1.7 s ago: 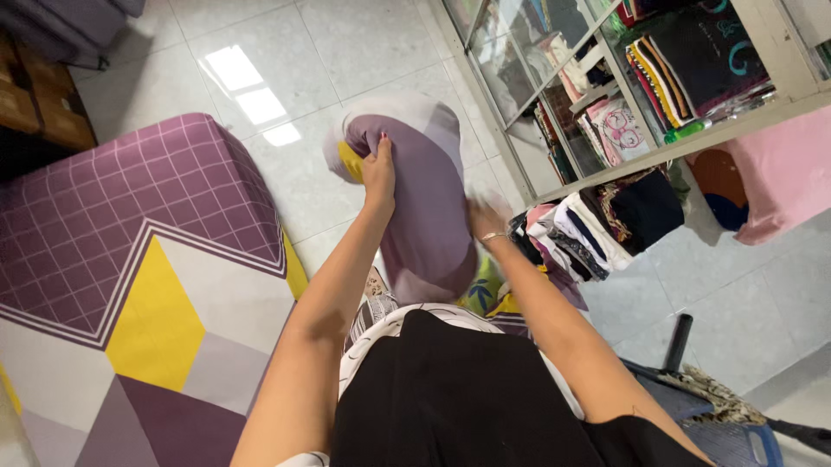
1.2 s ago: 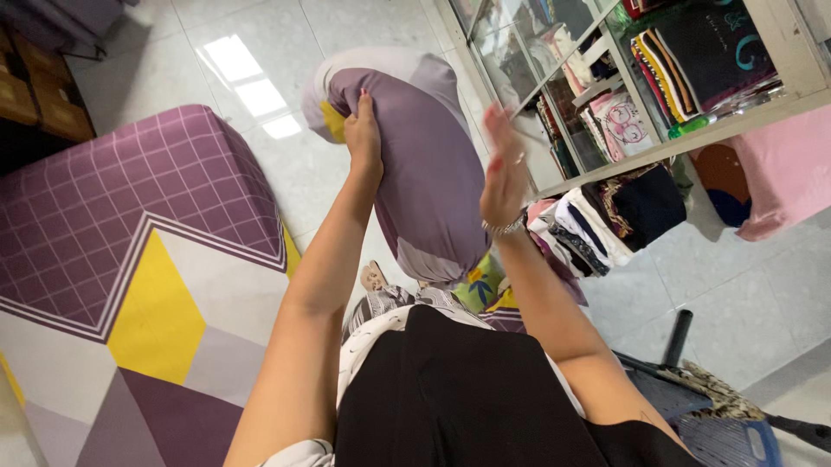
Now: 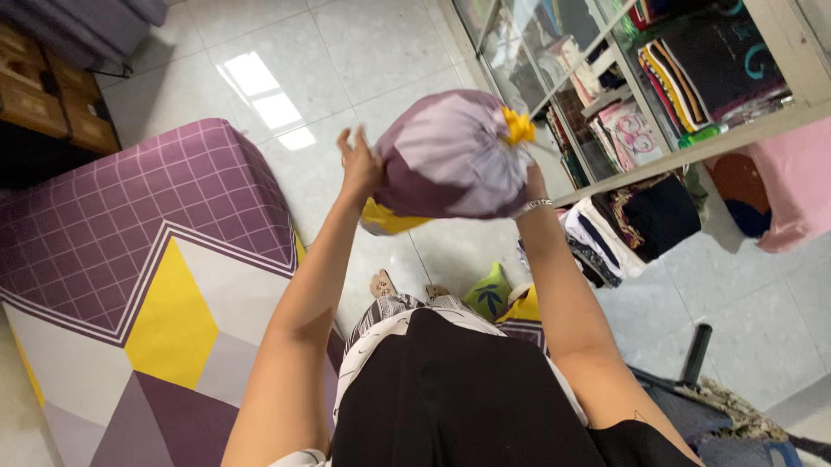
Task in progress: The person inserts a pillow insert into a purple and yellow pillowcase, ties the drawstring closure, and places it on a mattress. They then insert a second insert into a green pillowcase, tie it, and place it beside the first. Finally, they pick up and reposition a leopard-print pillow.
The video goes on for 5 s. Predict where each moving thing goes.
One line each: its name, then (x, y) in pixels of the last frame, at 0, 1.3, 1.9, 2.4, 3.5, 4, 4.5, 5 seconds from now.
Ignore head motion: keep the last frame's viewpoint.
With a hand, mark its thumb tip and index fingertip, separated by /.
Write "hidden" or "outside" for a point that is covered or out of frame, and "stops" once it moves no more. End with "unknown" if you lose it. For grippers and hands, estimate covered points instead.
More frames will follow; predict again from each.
bolster pillow in purple and yellow drawstring case: (448, 162) (444, 200) (417, 150) (400, 123) (421, 171) (417, 168) (413, 163) (414, 177)
left hand: (382, 159)/(360, 128) (396, 160)/(429, 171) (350, 126)/(384, 125) (309, 72)/(324, 68) (387, 156)/(398, 167) (366, 118)/(383, 127) (353, 124)/(375, 124) (370, 128)/(393, 138)
right hand: (516, 147)/(493, 138) (476, 140)/(482, 107) (459, 176)/(472, 146) (458, 117)/(454, 131) (485, 175)/(496, 173) (496, 113)/(499, 74) (473, 130)/(480, 109) (429, 156)/(421, 125)

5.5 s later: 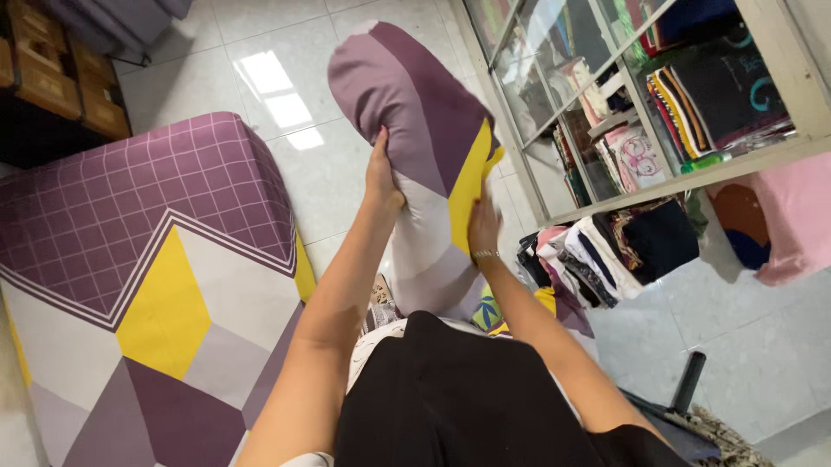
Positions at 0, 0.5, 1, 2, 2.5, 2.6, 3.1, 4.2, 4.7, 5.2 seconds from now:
bolster pillow in purple and yellow drawstring case: (431, 175) (445, 176) (458, 208) (447, 196) (438, 197) (441, 200) (439, 180) (237, 299) (136, 459) outside
left hand: (387, 131)/(405, 137) (372, 118)/(393, 120) (398, 166)/(422, 173) (407, 155)/(414, 158) (382, 151)/(395, 146) (383, 154)/(399, 149) (360, 178)/(385, 180) (158, 325)/(194, 314) outside outside
right hand: (464, 202)/(467, 180) (500, 162)/(482, 156) (500, 150)/(512, 147) (498, 214)/(503, 190) (532, 214)/(537, 187) (521, 250)/(529, 230) (554, 225)/(546, 202) (322, 304)/(330, 257) (197, 418)/(209, 388) (229, 443)/(226, 422)

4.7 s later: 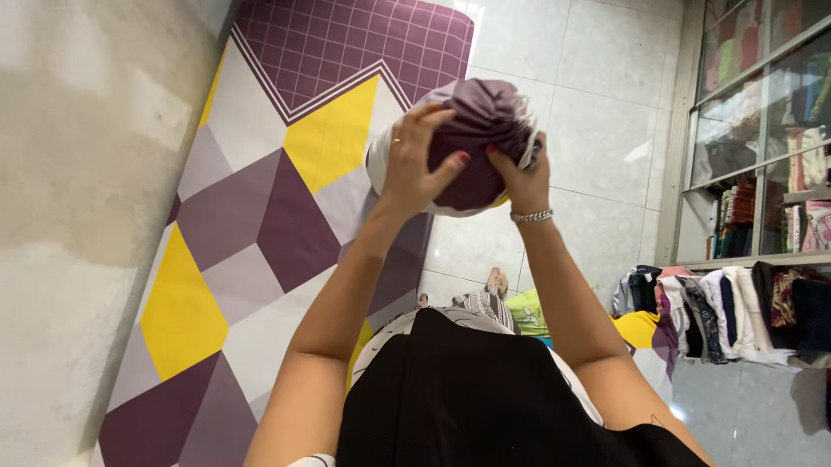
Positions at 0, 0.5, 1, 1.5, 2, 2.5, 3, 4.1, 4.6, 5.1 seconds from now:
bolster pillow in purple and yellow drawstring case: (454, 145) (422, 187) (415, 208) (413, 211) (396, 227) (395, 226) (393, 226) (386, 222) stops
left hand: (458, 158)/(444, 117) (429, 196)/(434, 178) (420, 210)/(423, 199) (431, 220)/(429, 191) (459, 226)/(457, 214) (459, 223)/(461, 208) (464, 223)/(463, 211) (447, 211)/(444, 205) (455, 206)/(453, 197) (452, 224)/(451, 195)
right hand: (492, 152)/(512, 136) (524, 172)/(509, 167) (481, 191)/(477, 196) (478, 193)/(473, 200) (479, 208)/(480, 212) (479, 226)/(482, 218) (489, 219)/(486, 225) (496, 186)/(490, 189) (465, 214)/(474, 188) (491, 188)/(488, 185)

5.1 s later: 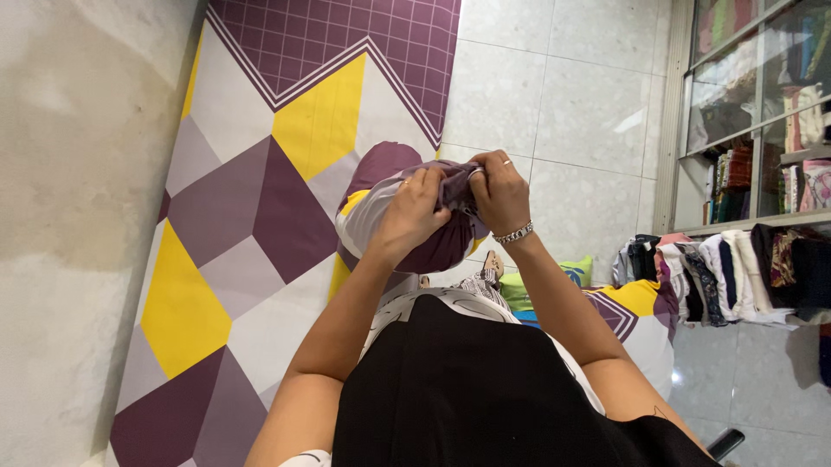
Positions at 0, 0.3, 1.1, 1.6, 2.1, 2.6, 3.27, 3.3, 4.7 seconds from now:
bolster pillow in purple and yellow drawstring case: (379, 208) (385, 209) (397, 204) (414, 198) (424, 207) (417, 206) (413, 207) (413, 207) (422, 196)
left hand: (443, 209)/(440, 178) (447, 179)/(441, 167) (523, 161)/(527, 169) (507, 193)/(517, 202) (522, 208)/(529, 198) (503, 208)/(501, 201) (496, 215)/(499, 208) (497, 218)/(500, 212) (494, 192)/(493, 191)
right hand: (480, 169)/(477, 166) (502, 169)/(503, 163) (537, 131)/(530, 142) (584, 124)/(574, 146) (596, 141)/(590, 161) (596, 178)/(597, 182) (509, 205)/(507, 213) (509, 204)/(506, 214) (459, 145)/(461, 141)

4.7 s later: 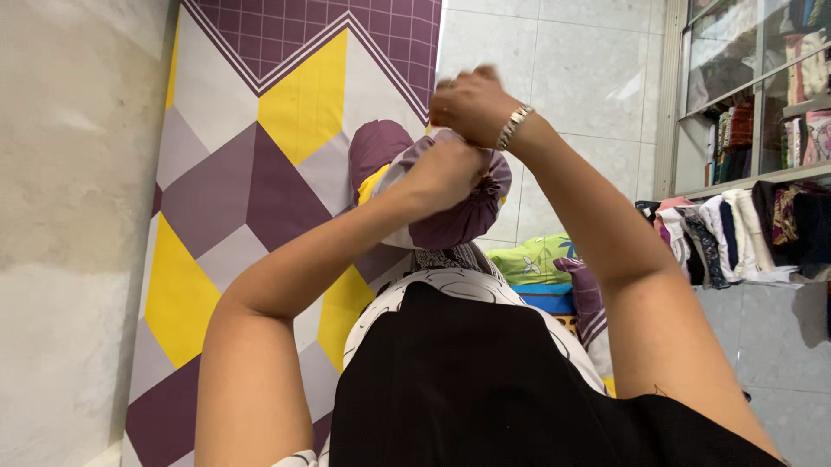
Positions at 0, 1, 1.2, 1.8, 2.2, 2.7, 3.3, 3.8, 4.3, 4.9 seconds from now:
bolster pillow in purple and yellow drawstring case: (403, 179) (411, 200) (411, 200) (398, 178) (392, 175) (387, 178) (389, 179) (390, 184) (393, 187) (395, 190)
left hand: (477, 171)/(476, 170) (482, 150)/(480, 136) (483, 150)/(476, 141) (483, 173)/(483, 171) (471, 163)/(473, 161) (467, 149)/(470, 147) (470, 156)/(470, 155) (470, 170)/(470, 168) (477, 175)/(476, 171) (479, 185)/(474, 180)
right hand: (437, 124)/(440, 120) (444, 164)/(447, 159) (447, 156)/(450, 150) (479, 196)/(482, 182) (491, 203)/(491, 205) (550, 181)/(554, 195) (490, 179)/(492, 163) (492, 182)/(496, 174) (492, 186)/(489, 186) (500, 172)/(500, 177)

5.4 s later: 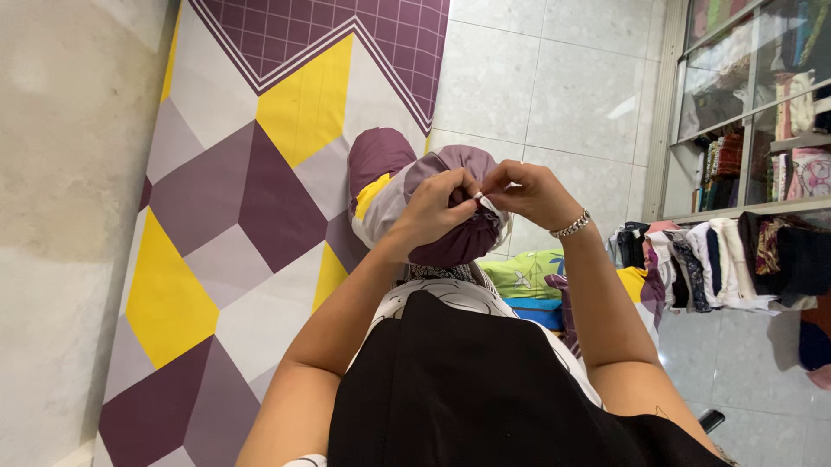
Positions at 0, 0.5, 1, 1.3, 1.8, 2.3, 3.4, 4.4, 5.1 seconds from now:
bolster pillow in purple and yellow drawstring case: (400, 197) (393, 193) (391, 195) (389, 195) (388, 197) (392, 199) (415, 202) stops
left hand: (474, 204)/(471, 195) (466, 189)/(463, 182) (455, 187)/(457, 183) (456, 190)/(454, 187) (460, 187)/(462, 182) (469, 191)/(471, 184) (508, 206)/(514, 191) (492, 207)/(493, 198) (504, 206)/(478, 195)
right hand: (490, 200)/(488, 192) (478, 194)/(479, 186) (477, 190)/(473, 182) (470, 190)/(465, 182) (472, 180)/(472, 181) (482, 182)/(479, 180) (530, 164)/(524, 173) (524, 205)/(523, 194) (520, 192)/(518, 181)

